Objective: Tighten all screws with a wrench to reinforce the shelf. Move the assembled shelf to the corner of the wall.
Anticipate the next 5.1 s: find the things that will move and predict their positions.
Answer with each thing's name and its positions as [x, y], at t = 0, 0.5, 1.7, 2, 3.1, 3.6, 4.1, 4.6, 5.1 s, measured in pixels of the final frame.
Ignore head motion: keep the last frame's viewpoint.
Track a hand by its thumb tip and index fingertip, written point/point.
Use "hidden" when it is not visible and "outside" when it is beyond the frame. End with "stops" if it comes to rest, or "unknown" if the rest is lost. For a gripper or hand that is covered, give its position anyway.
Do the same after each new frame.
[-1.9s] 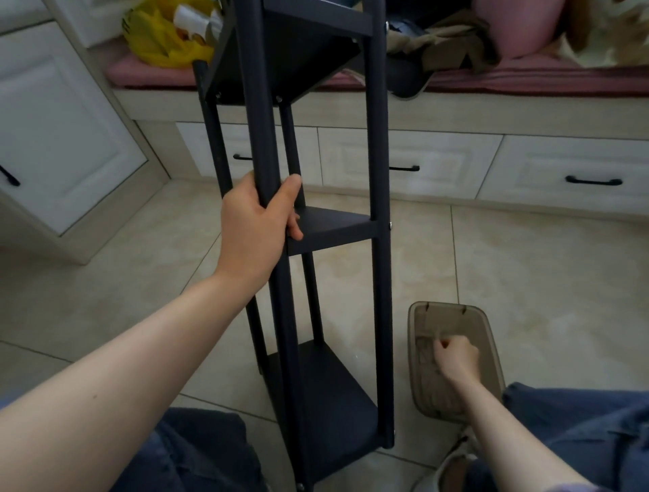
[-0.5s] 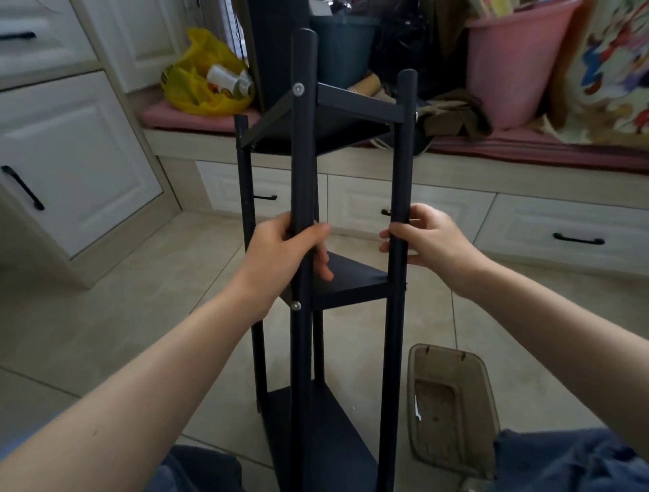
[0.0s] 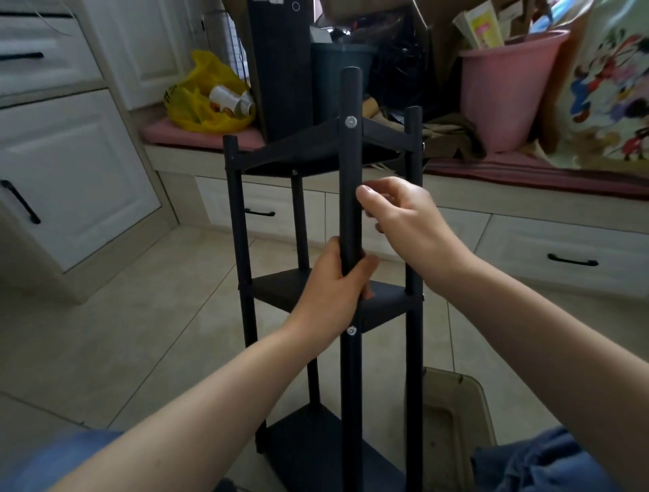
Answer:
black three-tier shelf: [330, 299] [325, 297] [263, 174] [276, 75] hidden hidden hidden hidden outside
left hand: [373, 254]/[369, 257] [218, 208]/[231, 217] [193, 121]/[191, 125] [196, 36]/[191, 39] outside unknown
right hand: [358, 185]/[354, 184] [339, 192]/[331, 180] [321, 107]/[319, 113] [352, 14]/[351, 21] unknown

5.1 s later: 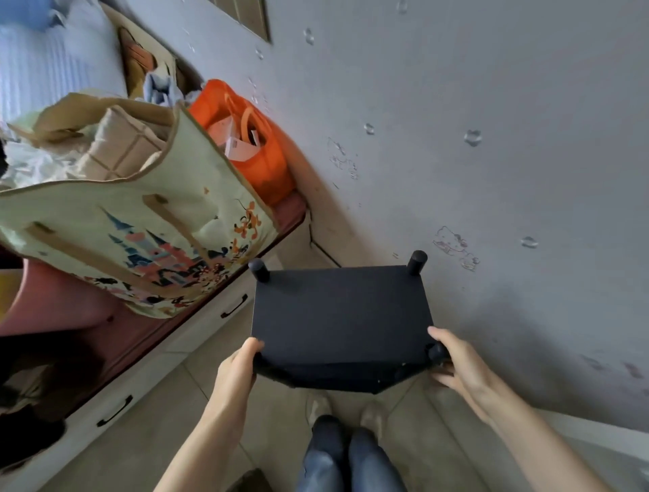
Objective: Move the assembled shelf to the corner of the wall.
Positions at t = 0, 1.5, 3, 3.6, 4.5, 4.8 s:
black three-tier shelf: [342, 325] [338, 302] [328, 256] [322, 241] stops
left hand: [264, 345]/[267, 354] [285, 308]/[269, 311] [314, 255]/[312, 255] [303, 238]/[299, 238] [336, 262]/[321, 264] [346, 280]/[349, 274]
right hand: [426, 333]/[413, 340] [386, 327]/[383, 332] [335, 244]/[345, 229] [327, 231]/[337, 216] [361, 236]/[363, 248] [368, 242]/[363, 248]

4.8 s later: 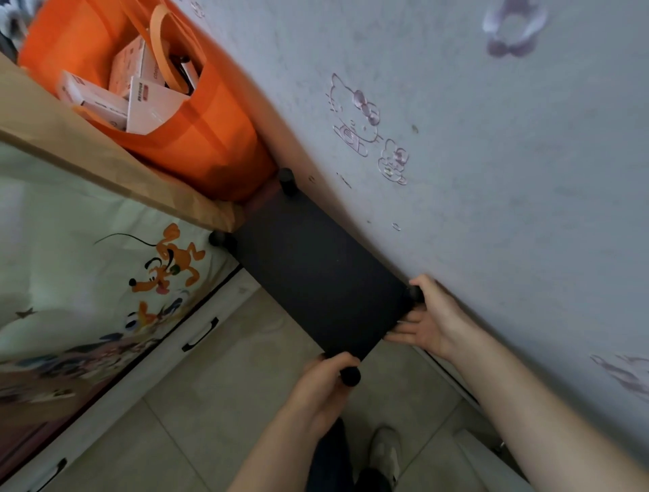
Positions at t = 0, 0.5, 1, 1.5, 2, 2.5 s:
black three-tier shelf: [319, 276] [320, 271] [322, 268] [320, 270] [324, 276] [326, 290]
left hand: [363, 368]/[368, 354] [366, 357]/[359, 341] [370, 349]/[362, 335] [354, 337]/[355, 336] [365, 341]/[358, 333] [358, 365]/[333, 346]
right hand: [403, 288]/[392, 294] [406, 274]/[396, 284] [395, 291]/[393, 285] [401, 292]/[399, 298] [406, 311]/[400, 307] [425, 343]/[419, 336]

